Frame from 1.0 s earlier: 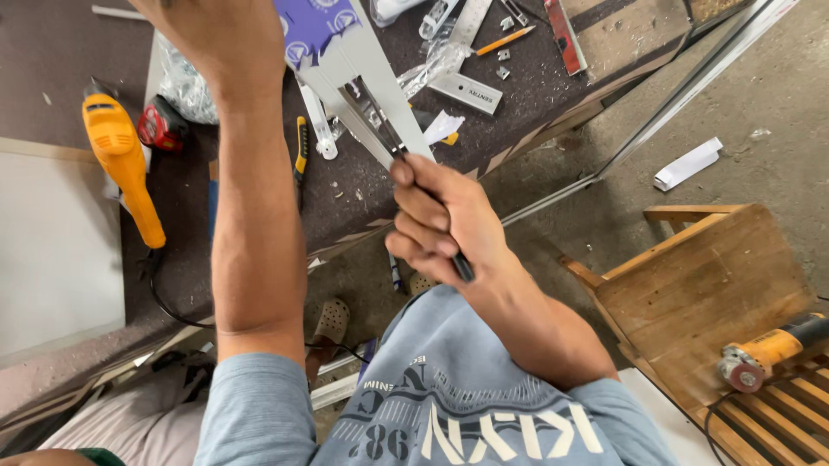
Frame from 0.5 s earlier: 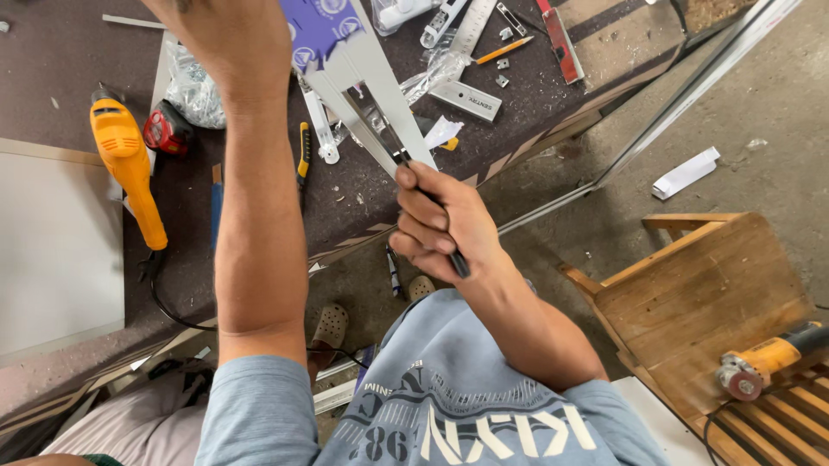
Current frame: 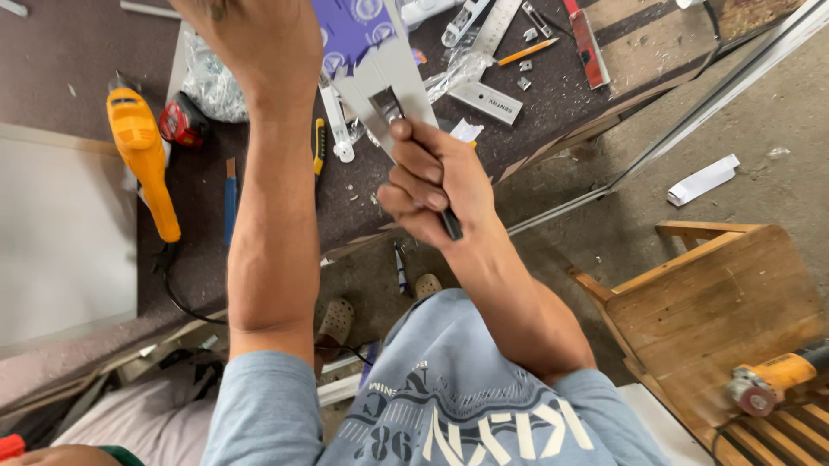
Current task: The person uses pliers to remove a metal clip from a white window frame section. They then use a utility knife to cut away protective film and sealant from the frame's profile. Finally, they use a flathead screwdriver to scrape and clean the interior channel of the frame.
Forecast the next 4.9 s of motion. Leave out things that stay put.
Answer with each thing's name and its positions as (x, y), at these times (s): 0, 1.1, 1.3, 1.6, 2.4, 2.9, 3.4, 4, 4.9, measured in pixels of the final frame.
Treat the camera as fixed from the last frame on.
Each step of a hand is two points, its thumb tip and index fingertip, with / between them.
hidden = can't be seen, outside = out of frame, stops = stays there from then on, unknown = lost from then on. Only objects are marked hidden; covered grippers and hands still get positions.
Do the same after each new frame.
thin black-handled metal hand tool: (412, 145) (425, 152) (445, 166) (435, 161) (447, 190) (442, 195) (429, 167) (448, 198) (451, 203)
white window frame section with purple film: hidden (373, 54) (376, 59) (372, 63) (376, 65) (371, 66) (370, 69) (361, 74) (365, 74)
right hand: (422, 136)/(413, 148) (435, 142)/(423, 160) (448, 154)/(441, 178) (443, 155)/(432, 174) (452, 175)/(442, 197) (448, 174)/(438, 193) (436, 161)/(429, 181) (455, 185)/(445, 207) (453, 183)/(445, 207)

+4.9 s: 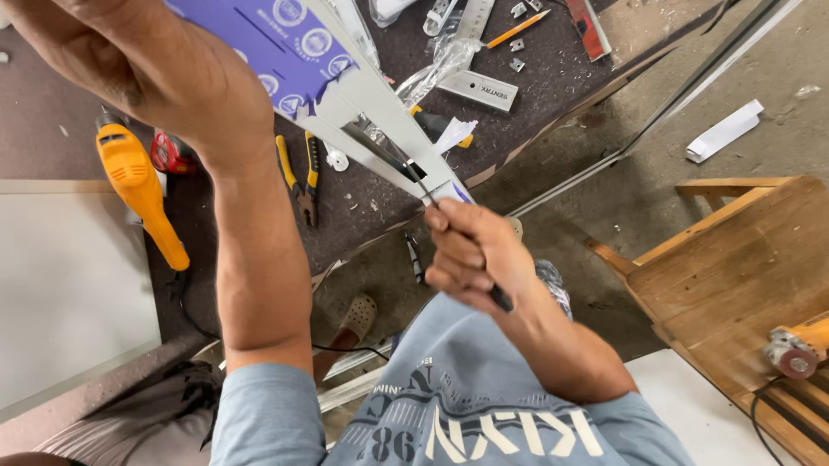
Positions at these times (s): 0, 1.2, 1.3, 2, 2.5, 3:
thin black-handled metal hand tool: (438, 210) (447, 204) (429, 192) (454, 216) (442, 209) (424, 182)
white window frame section with purple film: (326, 83) (325, 75) (320, 76) (323, 77) (317, 78) (309, 74)
left hand: (81, 6)/outside outside outside outside outside (119, 5)/outside
right hand: (438, 188)/(431, 214) (450, 189)/(443, 213) (438, 183)/(429, 205) (452, 196)/(445, 220) (447, 193)/(440, 214) (429, 172)/(420, 193)

